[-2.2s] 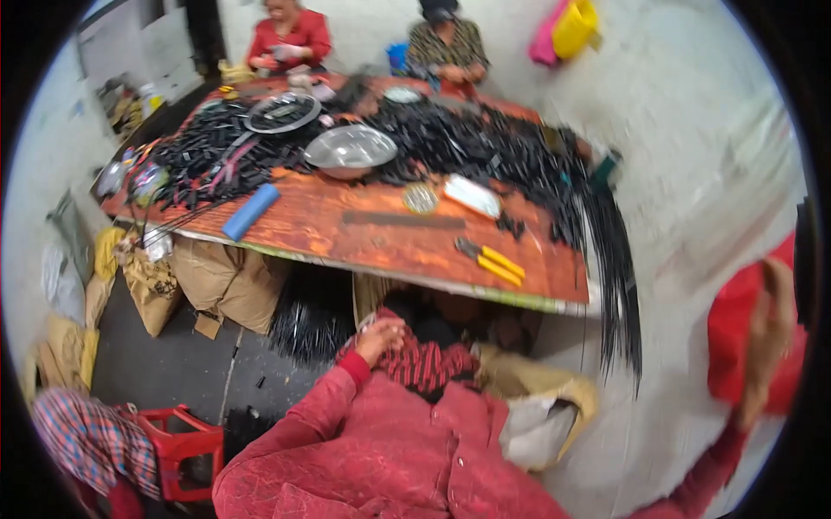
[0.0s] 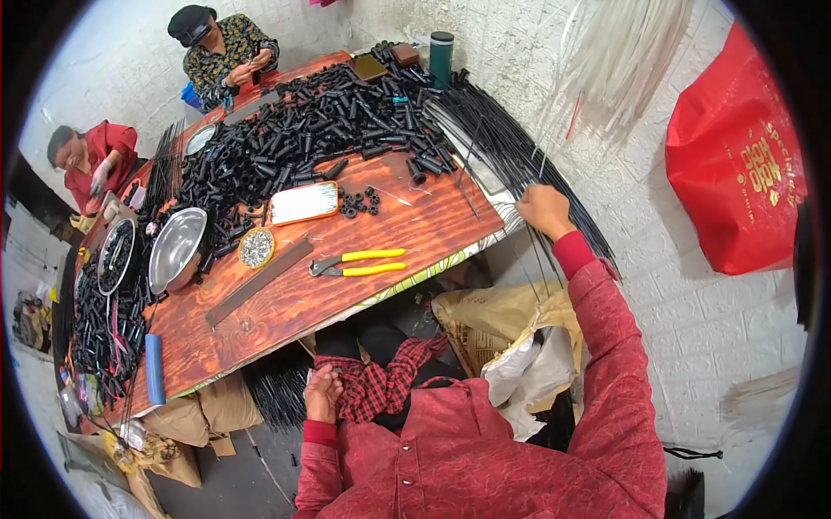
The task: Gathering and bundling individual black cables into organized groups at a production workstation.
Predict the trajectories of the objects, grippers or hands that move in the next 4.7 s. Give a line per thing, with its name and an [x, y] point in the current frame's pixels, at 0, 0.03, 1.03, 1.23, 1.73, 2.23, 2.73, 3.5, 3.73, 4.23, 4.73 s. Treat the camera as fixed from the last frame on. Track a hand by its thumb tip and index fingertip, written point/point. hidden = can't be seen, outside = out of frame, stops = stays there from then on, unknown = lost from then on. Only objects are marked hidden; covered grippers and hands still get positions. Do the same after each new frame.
bundle of thin black rods: hidden hidden hidden hidden hidden [511, 147] [489, 134] [496, 18] [441, 13] [396, 79] [338, 309]
left hand: [327, 374]/[328, 367] [327, 374]/[328, 367] [328, 373]/[329, 367] [327, 374]/[329, 366] [325, 373]/[327, 365] [325, 374]/[327, 366] [326, 375]/[327, 367] [336, 368]/[340, 360] [337, 367]/[341, 358] [343, 381]/[346, 371] [400, 490]/[426, 473]
right hand: [520, 206]/[526, 202] [520, 205]/[527, 201] [512, 165]/[506, 172] [513, 161]/[506, 172] [509, 186]/[530, 170] [510, 168]/[518, 164] [497, 137]/[512, 159] [510, 43]/[491, 50] [453, 44]/[430, 47] [398, 159]/[393, 171] [435, 391]/[422, 402]

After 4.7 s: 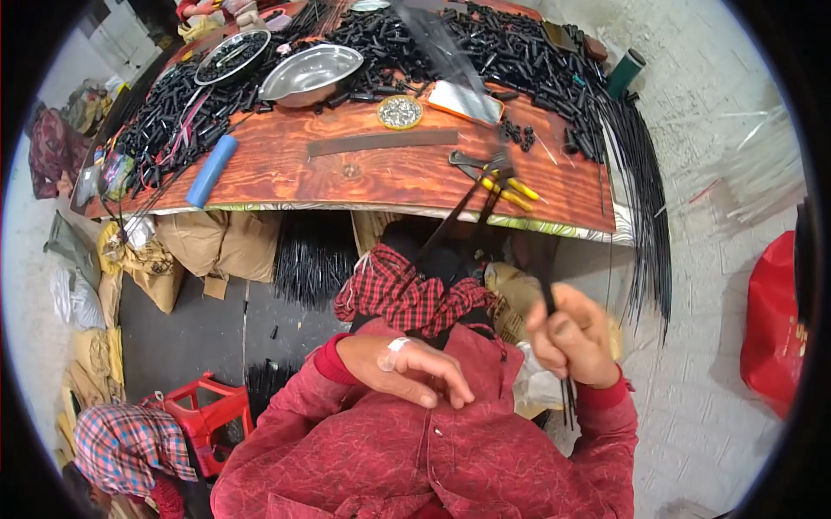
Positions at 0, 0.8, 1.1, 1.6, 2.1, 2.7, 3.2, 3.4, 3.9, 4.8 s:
bundle of thin black rods: [509, 195] [434, 242] [444, 249] [440, 238] [430, 241] [431, 240] [418, 251] [423, 251] [418, 254] [412, 257]
left hand: [429, 410]/[461, 404] [445, 261]/[456, 251] [444, 261]/[451, 242] [441, 239]/[461, 236] [437, 250]/[449, 238] [435, 243]/[448, 235] [425, 250]/[435, 245] [432, 254]/[441, 251] [426, 256]/[434, 256] [422, 259]/[430, 258]
right hand: [554, 317]/[528, 324] [463, 288]/[457, 294] [458, 282]/[452, 290] [470, 286]/[469, 291] [458, 285]/[453, 293] [457, 279]/[450, 294] [556, 227]/[553, 228] [633, 203]/[636, 206] [640, 199]/[643, 205] [654, 191]/[652, 197]

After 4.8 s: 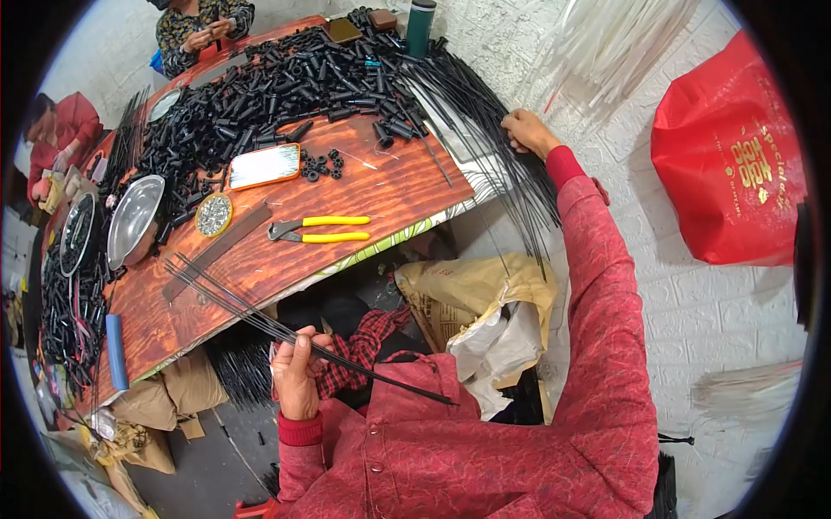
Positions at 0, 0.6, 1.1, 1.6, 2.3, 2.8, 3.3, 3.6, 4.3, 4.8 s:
bundle of thin black rods: [293, 340] [291, 340] [292, 343] [289, 344] [267, 355] [269, 371] [295, 340] [291, 334] [308, 330] [310, 330]
small bunch of thin black rods: [500, 117] [514, 67] [504, 13] [454, 32] [339, 303] [319, 318] [329, 309] [321, 310] hidden hidden
left hand: [301, 337]/[311, 330] [301, 341]/[311, 332] [300, 343]/[309, 334] [301, 346]/[312, 335] [289, 364]/[304, 343] [297, 382]/[313, 358] [301, 340]/[315, 326] [297, 333]/[309, 318] [301, 327]/[313, 314] [307, 328]/[317, 314]
right hand: [504, 122]/[506, 129] [528, 71]/[534, 69] [519, 18]/[510, 29] [436, 71]/[423, 77] [397, 344]/[391, 351] [426, 382]/[413, 394] [381, 344]/[376, 348] stops

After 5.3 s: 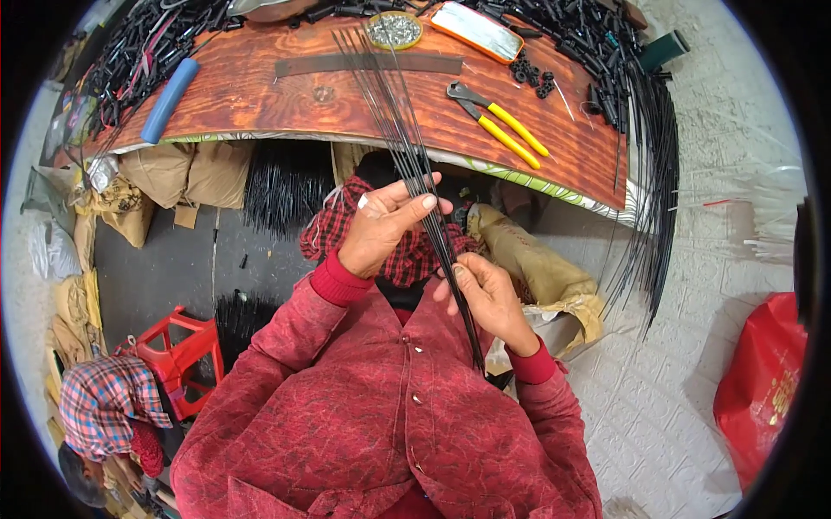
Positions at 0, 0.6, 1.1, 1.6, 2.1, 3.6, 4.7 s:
bundle of thin black rods: [422, 195] [415, 173] [394, 209] [412, 227] [434, 228] [473, 187] [478, 188]
left hand: [429, 199]/[439, 180] [430, 202]/[443, 184] [411, 229]/[408, 148] [432, 243]/[464, 203] [420, 258]/[446, 236] [417, 203]/[429, 171] [397, 217]/[418, 188]
right hand: [458, 265]/[445, 272] [448, 237]/[429, 250] [444, 258]/[432, 279] [435, 243]/[412, 265] [437, 247]/[416, 273] [466, 195]/[440, 218] [462, 174]/[443, 191]

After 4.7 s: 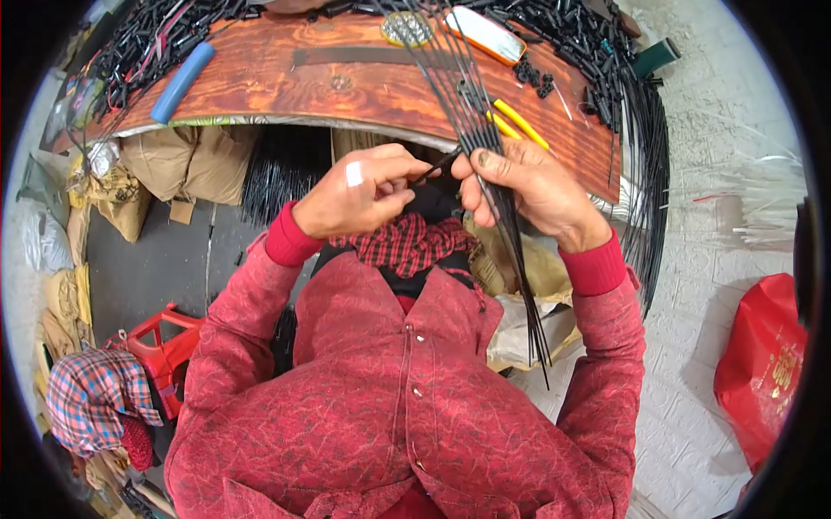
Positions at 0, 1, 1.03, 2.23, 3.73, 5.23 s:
bundle of thin black rods: [488, 169] [407, 168] [407, 164] [362, 96] [354, 120] [342, 103]
left hand: [408, 197]/[429, 170] [432, 188]/[441, 166] [432, 186]/[440, 165] [342, 63]/[349, 53] [343, 135]/[393, 98] [360, 130]/[397, 86]
right hand: [477, 151]/[457, 169] [411, 188]/[396, 198] [412, 188]/[396, 197] [355, 123]/[346, 138] [377, 164]/[369, 155] [359, 201]/[368, 200]

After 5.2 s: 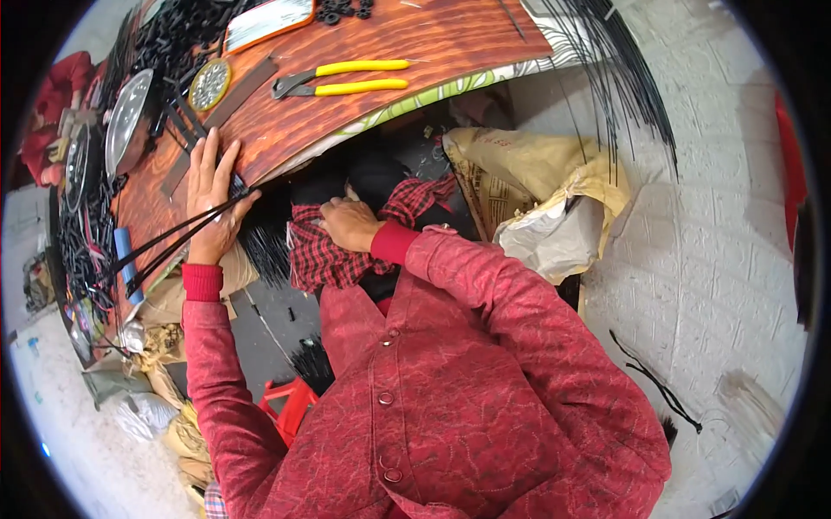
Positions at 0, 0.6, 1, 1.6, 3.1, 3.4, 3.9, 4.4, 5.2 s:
bundle of thin black rods: [214, 195] [227, 192] [219, 189] [219, 183] [179, 218] [189, 221] [198, 194] [197, 188] [198, 187]
left hand: [251, 193]/[237, 141] [260, 192]/[235, 137] [254, 191]/[233, 145] [237, 181]/[238, 133] [208, 192]/[197, 158] [209, 198]/[196, 160] [228, 186]/[217, 155] [243, 189]/[213, 149] [239, 187]/[212, 146]
right hand: [319, 226]/[328, 217] [269, 194]/[251, 164] [235, 215]/[207, 203] [238, 208]/[220, 201] [179, 251]/[177, 220] [189, 255]/[164, 212] [206, 222]/[200, 214] [212, 218]/[196, 205] [216, 221]/[202, 207]

